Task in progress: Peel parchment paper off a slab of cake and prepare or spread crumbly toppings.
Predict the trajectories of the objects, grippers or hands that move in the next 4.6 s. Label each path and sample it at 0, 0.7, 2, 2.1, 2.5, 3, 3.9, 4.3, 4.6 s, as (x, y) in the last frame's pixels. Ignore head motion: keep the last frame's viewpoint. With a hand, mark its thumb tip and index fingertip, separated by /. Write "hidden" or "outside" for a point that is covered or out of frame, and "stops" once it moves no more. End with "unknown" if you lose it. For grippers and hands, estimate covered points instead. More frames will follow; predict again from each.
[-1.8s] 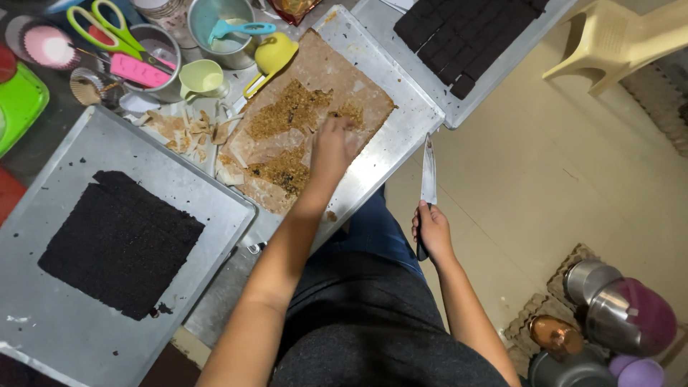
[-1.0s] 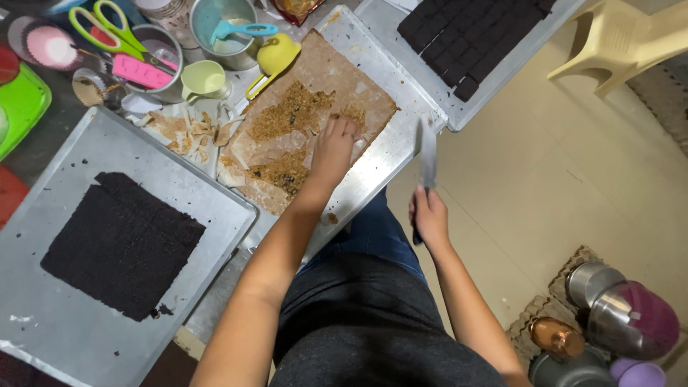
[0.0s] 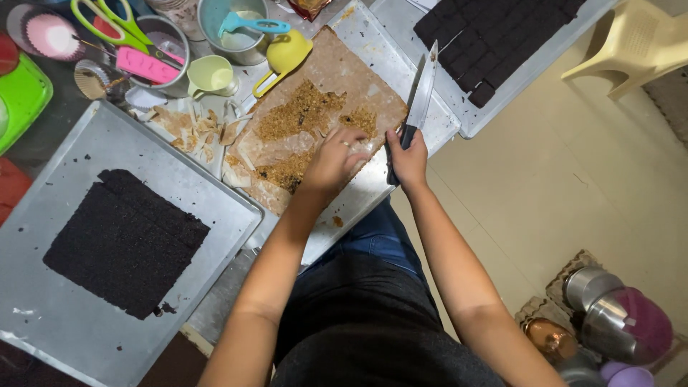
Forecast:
torn scrap of parchment paper: hidden hidden (303, 175) (305, 178) (302, 173) (305, 168) (310, 120) hidden hidden
left hand: (363, 148)/(360, 135) (260, 132)/(264, 128) (320, 176)/(310, 167) (316, 171)/(309, 167) (318, 167)/(308, 170) (318, 164)/(304, 173) (301, 119)/(306, 130) (347, 169)/(316, 177) (341, 165)/(330, 170)

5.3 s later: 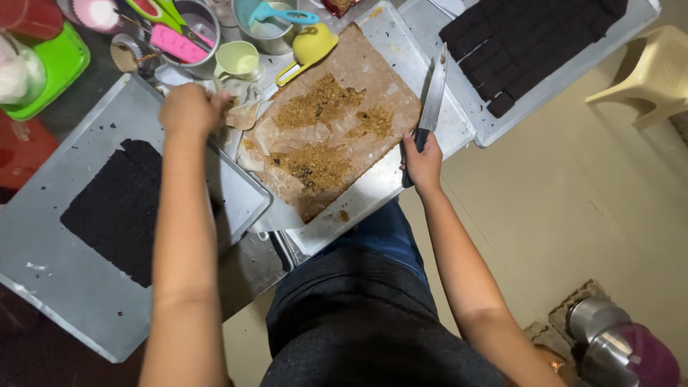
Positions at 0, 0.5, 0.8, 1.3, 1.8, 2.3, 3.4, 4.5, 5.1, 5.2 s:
left hand: (224, 81)/(218, 90) (313, 139)/(315, 123) (325, 145)/(323, 128) (346, 140)/(344, 119) (283, 133)/(286, 135) (321, 120)/(320, 118) (306, 126)/(299, 129) (242, 116)/(239, 124) (329, 141)/(326, 137) (333, 146)/(328, 139)

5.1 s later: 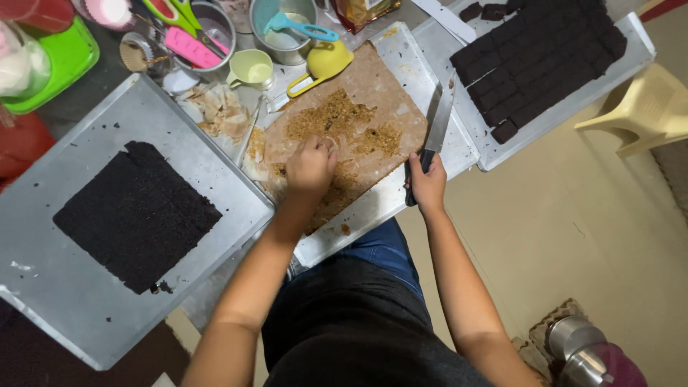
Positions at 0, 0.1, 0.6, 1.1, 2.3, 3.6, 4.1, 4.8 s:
kitchen knife with black handle: (434, 139) (435, 139) (434, 138) (436, 141) (386, 194) (368, 193) (386, 196) (400, 193)
left hand: (332, 150)/(329, 146) (335, 156)/(330, 148) (324, 161)/(326, 158) (312, 143)/(315, 143) (322, 138)/(320, 139) (323, 140)/(322, 136) (329, 145)/(323, 129) (272, 129)/(271, 124)
right hand: (412, 152)/(416, 161) (413, 153)/(417, 161) (413, 152)/(416, 161) (413, 155)/(417, 162) (389, 212)/(407, 202) (371, 211)/(383, 217) (385, 215)/(395, 224) (398, 212)/(401, 219)

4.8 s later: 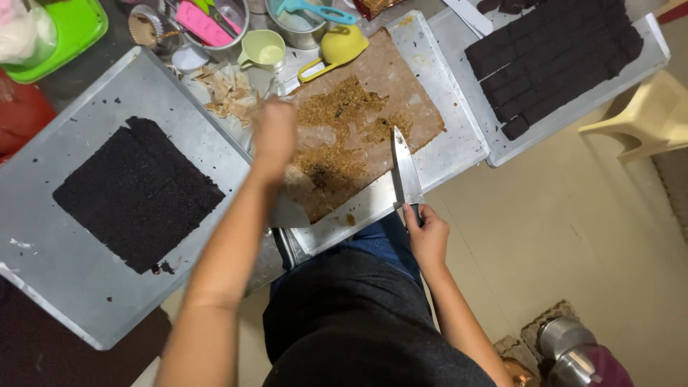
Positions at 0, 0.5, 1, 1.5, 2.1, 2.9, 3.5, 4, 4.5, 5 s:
kitchen knife with black handle: (410, 185) (404, 182) (398, 163) (393, 154) (402, 154) (458, 110) (460, 157) (461, 145) (493, 159) (494, 161)
golden-brown cake slab covered in parchment: (350, 125) (350, 125) (350, 125) (350, 125) (350, 125) (348, 130) (358, 152) stops
left hand: (283, 116)/(283, 110) (317, 136)/(321, 127) (365, 111)/(370, 99) (359, 103)/(366, 89) (375, 96)/(379, 78) (385, 87)/(383, 85) (393, 107)/(392, 100) (391, 117)/(392, 114) (390, 103)/(387, 102) (404, 105)/(387, 83)
right hand: (407, 204)/(409, 212) (402, 203)/(406, 209) (395, 177)/(405, 186) (390, 169)/(399, 182) (401, 167)/(404, 188) (412, 131)/(447, 137) (427, 173)/(450, 178) (455, 160)/(467, 158) (485, 178)/(473, 175) (488, 172)/(474, 179)

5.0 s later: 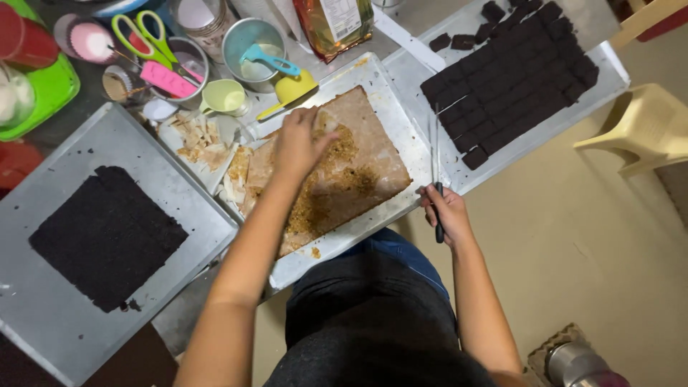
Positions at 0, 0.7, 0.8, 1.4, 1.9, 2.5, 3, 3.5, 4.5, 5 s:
kitchen knife with black handle: (436, 175) (427, 178) (423, 179) (422, 176) (425, 174) (406, 157) (387, 146) stops
left hand: (335, 131)/(317, 111) (205, 153)/(198, 149) (221, 171)/(229, 164) (191, 137)/(185, 134) (261, 225)/(266, 221) (240, 206)/(241, 208) (190, 160)/(189, 157) (199, 158)/(197, 159) (262, 151)/(232, 144) (199, 154)/(189, 155)
right hand: (431, 186)/(421, 193) (422, 191)/(413, 197) (419, 189)/(410, 196) (420, 185)/(412, 192) (417, 188)/(409, 194) (386, 180)/(406, 184) (378, 180)/(403, 160) stops

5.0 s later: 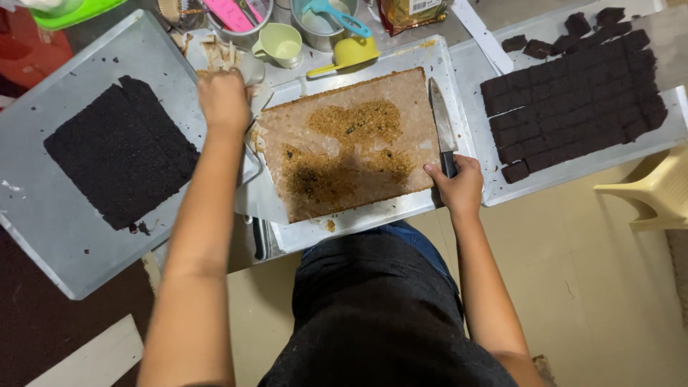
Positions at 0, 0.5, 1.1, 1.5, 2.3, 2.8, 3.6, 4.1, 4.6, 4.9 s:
kitchen knife with black handle: (445, 141) (447, 141) (477, 215) (485, 207) (497, 238) (479, 264) (442, 249) (437, 239) (426, 231) (427, 229)
left hand: (252, 91)/(242, 89) (246, 92)/(210, 53) (409, 198)/(404, 183) (417, 193)/(415, 190) (439, 137)/(431, 140) (414, 184)/(416, 177) (411, 195)/(411, 182) (411, 195)/(411, 180) (407, 198)/(401, 172) (409, 197)/(401, 172)
right hand: (427, 168)/(455, 160) (431, 168)/(454, 162) (463, 234)/(466, 243) (469, 228)/(469, 236) (473, 254)/(470, 259) (470, 278)/(465, 283) (435, 271)/(444, 269) (429, 256)/(439, 255) (421, 249)/(430, 260) (420, 247)/(427, 258)

